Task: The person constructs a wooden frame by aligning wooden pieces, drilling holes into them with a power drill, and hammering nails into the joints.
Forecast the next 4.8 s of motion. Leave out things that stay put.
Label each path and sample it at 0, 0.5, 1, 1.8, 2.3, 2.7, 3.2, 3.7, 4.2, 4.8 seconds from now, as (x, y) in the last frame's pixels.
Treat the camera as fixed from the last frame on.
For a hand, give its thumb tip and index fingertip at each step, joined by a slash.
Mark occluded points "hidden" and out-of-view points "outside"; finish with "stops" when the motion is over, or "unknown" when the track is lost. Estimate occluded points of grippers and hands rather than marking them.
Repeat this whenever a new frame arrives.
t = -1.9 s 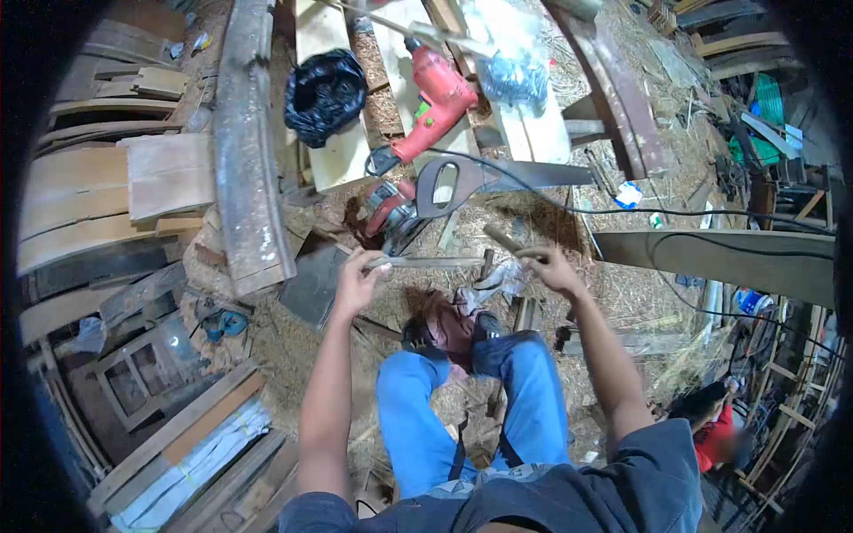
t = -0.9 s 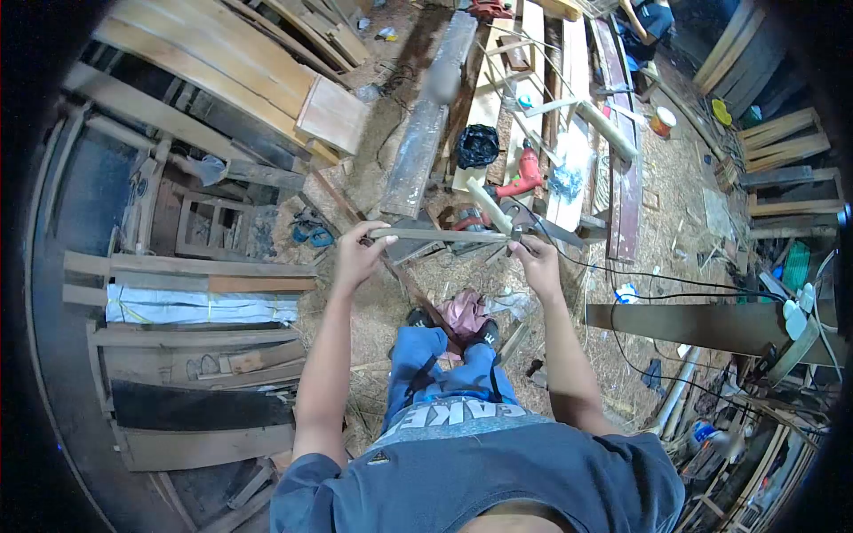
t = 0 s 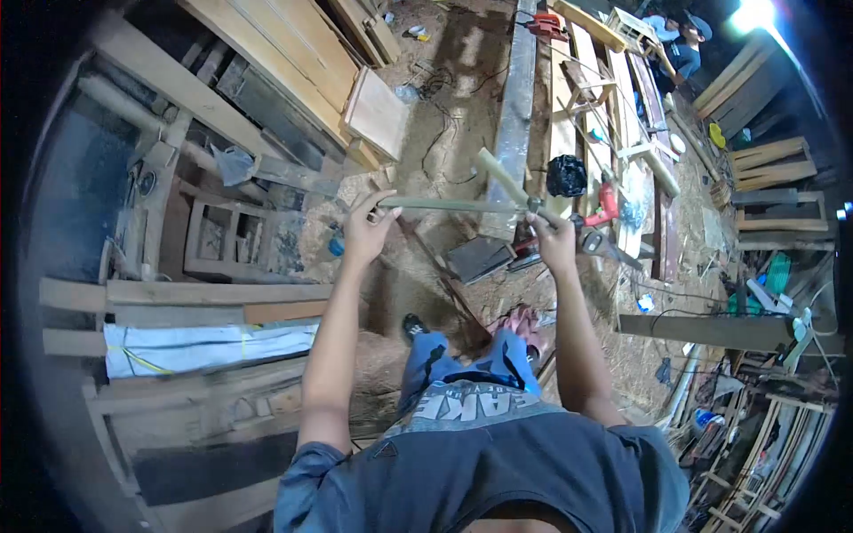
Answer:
long-handled hammer: (460, 205) (474, 132) (527, 63) (568, 39) (583, 34) (599, 35) (630, 81) (609, 169) (641, 213) (643, 217)
short flat wooden slat: (507, 183) (524, 135) (555, 94) (587, 86) (602, 81) (623, 85) (649, 116) (617, 201) (641, 236) (639, 237)
left hand: (397, 206)/(393, 187) (415, 122)/(418, 107) (489, 50)/(494, 46) (557, 31)/(562, 31) (578, 33)/(583, 34) (587, 32)/(595, 32) (602, 48)/(613, 49) (592, 137)/(599, 139) (596, 165)/(597, 169) (595, 166)/(594, 170)
right hand: (529, 212)/(530, 208) (539, 165)/(539, 164) (557, 112)/(558, 113) (578, 87)/(579, 96) (592, 78)/(591, 88) (616, 84)/(615, 91) (642, 116)/(640, 125) (611, 207)/(609, 213) (631, 241)/(627, 246) (631, 240)/(630, 248)

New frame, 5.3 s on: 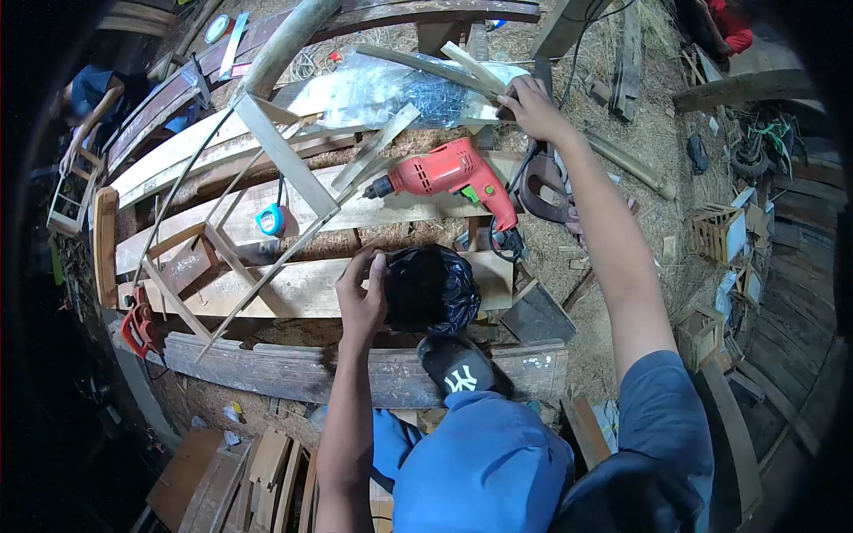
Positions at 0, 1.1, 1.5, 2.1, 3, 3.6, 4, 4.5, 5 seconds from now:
long-handled hammer: (440, 69) (411, 73) stops
short flat wooden slat: (477, 71) (474, 64) (472, 63) (479, 77) (479, 77) (477, 70) (476, 65) (484, 59) (505, 42)
left hand: (381, 253)/(380, 246) (373, 257)/(375, 244) (367, 259)/(369, 244) (327, 291)/(324, 275) (255, 322)/(257, 302) (249, 284)/(244, 264) (266, 280)/(261, 260) (278, 273)/(272, 254) (289, 266)/(283, 244)
right hand: (500, 95)/(511, 89) (476, 91)/(469, 87) (476, 89)/(476, 82) (431, 114)/(427, 91) (405, 139)/(396, 125) (498, 84)/(506, 77) (480, 60)/(492, 59) (481, 61)/(489, 53) (498, 37)/(503, 31)

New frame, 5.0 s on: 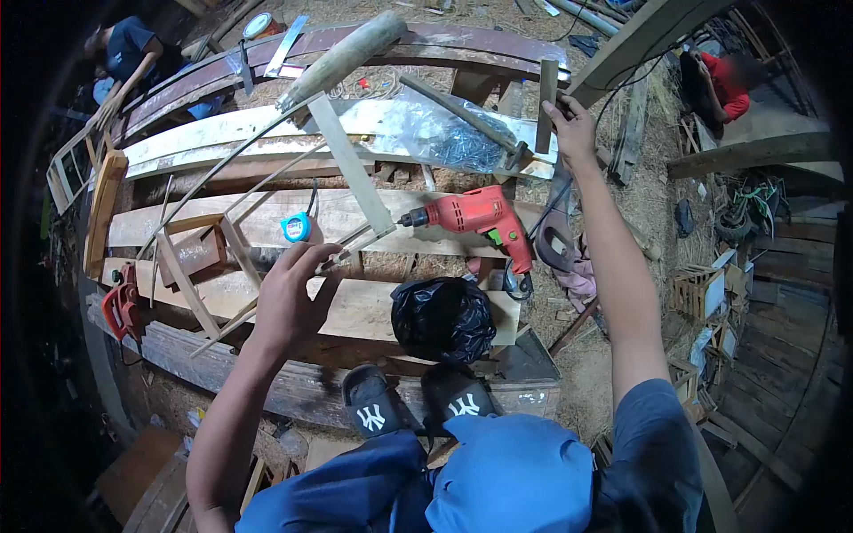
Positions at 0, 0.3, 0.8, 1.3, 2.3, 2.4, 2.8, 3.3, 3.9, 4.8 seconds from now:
short flat wooden slat: (546, 107) (546, 124) (463, 186) (405, 203) (379, 212) (379, 212) (383, 217) stops
wooden frame with thin rods: (264, 213) (264, 214) (244, 195) (247, 191) (252, 203) stops
left hand: (336, 272)/(335, 249) (340, 267)/(339, 244) (308, 233)/(306, 219) (307, 224)/(303, 209) (315, 236)/(315, 221) (317, 237)/(318, 224) (325, 246)/(323, 232) (328, 245)/(324, 230) (310, 248)/(342, 223) (314, 246)/(342, 221)
right hand: (542, 101)/(545, 96) (546, 110)/(546, 92) (471, 184)/(456, 165) (402, 211)/(392, 209) (374, 222)/(376, 213) (374, 223)/(374, 215) (377, 221)/(382, 215) (380, 224)/(381, 218) (383, 221)/(388, 215) (377, 235)/(380, 221)

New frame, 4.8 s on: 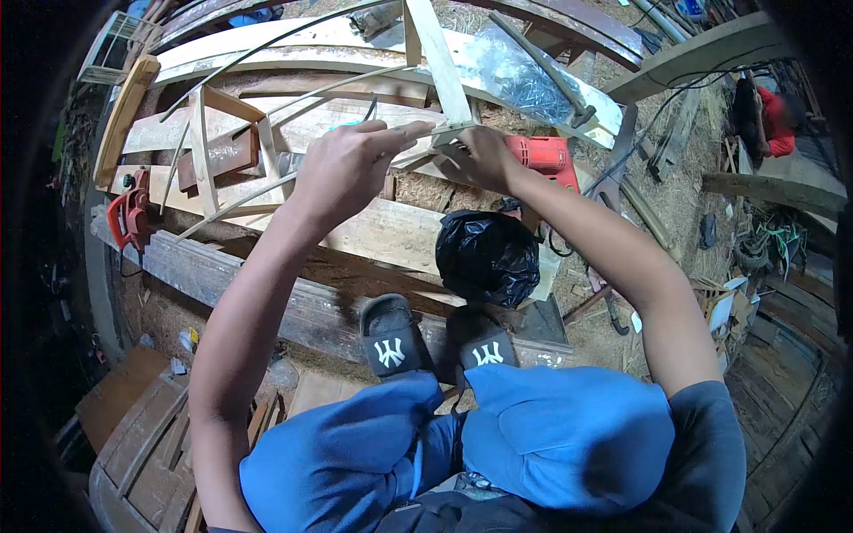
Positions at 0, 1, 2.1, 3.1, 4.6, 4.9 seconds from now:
left hand: (388, 144)/(427, 123) (374, 141)/(412, 120) (368, 136)/(407, 113) (372, 144)/(402, 124) (367, 146)/(423, 118) (365, 146)/(420, 114)
right hand: (443, 155)/(448, 143) (427, 154)/(424, 149) (430, 142)/(428, 141) (434, 154)/(432, 150) (438, 154)/(423, 145) (437, 156)/(423, 145)

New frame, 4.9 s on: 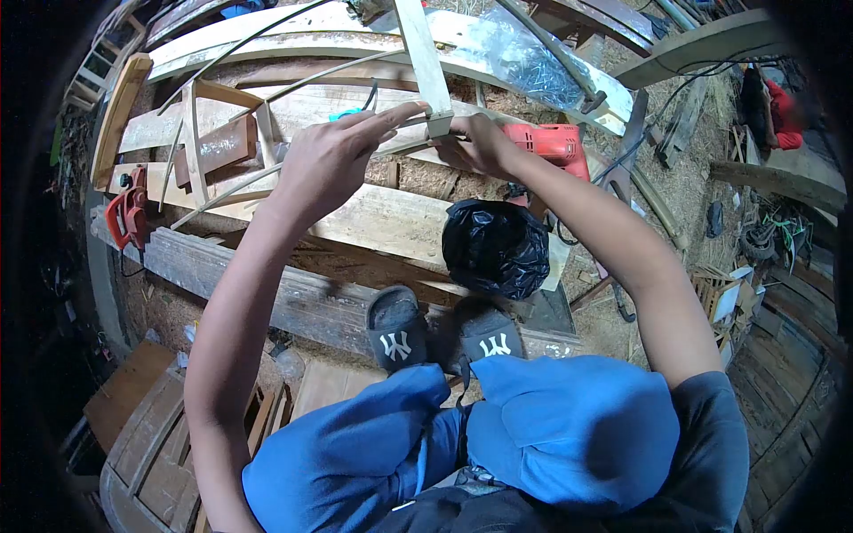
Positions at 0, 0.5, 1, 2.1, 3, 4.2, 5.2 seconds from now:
wooden frame with thin rods: (301, 87) (301, 87) (300, 88) (317, 93) (322, 103) (306, 99) (303, 98)
small nail: hidden hidden hidden hidden hidden (491, 114) (433, 111)
left hand: (366, 136)/(424, 101) (380, 133)/(425, 94) (373, 135)/(424, 97) (390, 134)/(428, 100) (382, 131)/(424, 102) (375, 130)/(423, 98) (384, 125)/(426, 92)
right hand: (442, 143)/(428, 132) (441, 139)/(431, 135) (443, 143)/(432, 137) (497, 241)/(493, 235) (500, 235)/(502, 235) (501, 114)/(498, 104) (447, 117)/(445, 101)

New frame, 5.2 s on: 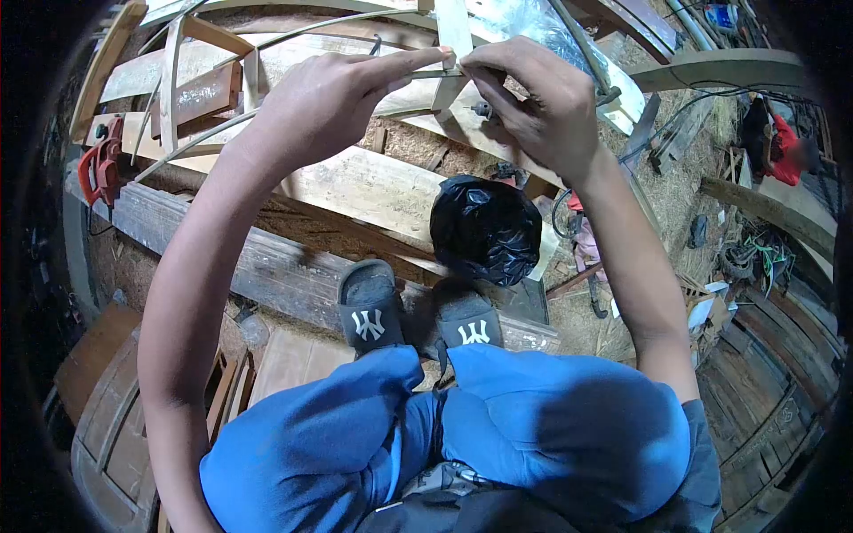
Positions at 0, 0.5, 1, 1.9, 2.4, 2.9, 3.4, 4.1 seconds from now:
long-handled hammer: (581, 40) (581, 40) (581, 40) (581, 40) (581, 40) (573, 37) (572, 35) (620, 106)
wooden frame with thin rods: (301, 36) (301, 37) (304, 35) (302, 33) (326, 9) (343, 6) (343, 4) (323, 3)
left hand: (391, 78)/(447, 48) (373, 79)/(444, 48) (388, 74)/(445, 47) (390, 79)/(446, 50) stops
right hand: (470, 78)/(472, 60) (471, 86)/(466, 64) (470, 84)/(465, 64) (494, 66)/(478, 42) (586, 45)/(563, 42) (597, 44)/(569, 35) (592, 45)/(576, 38) (631, 65)/(622, 59)

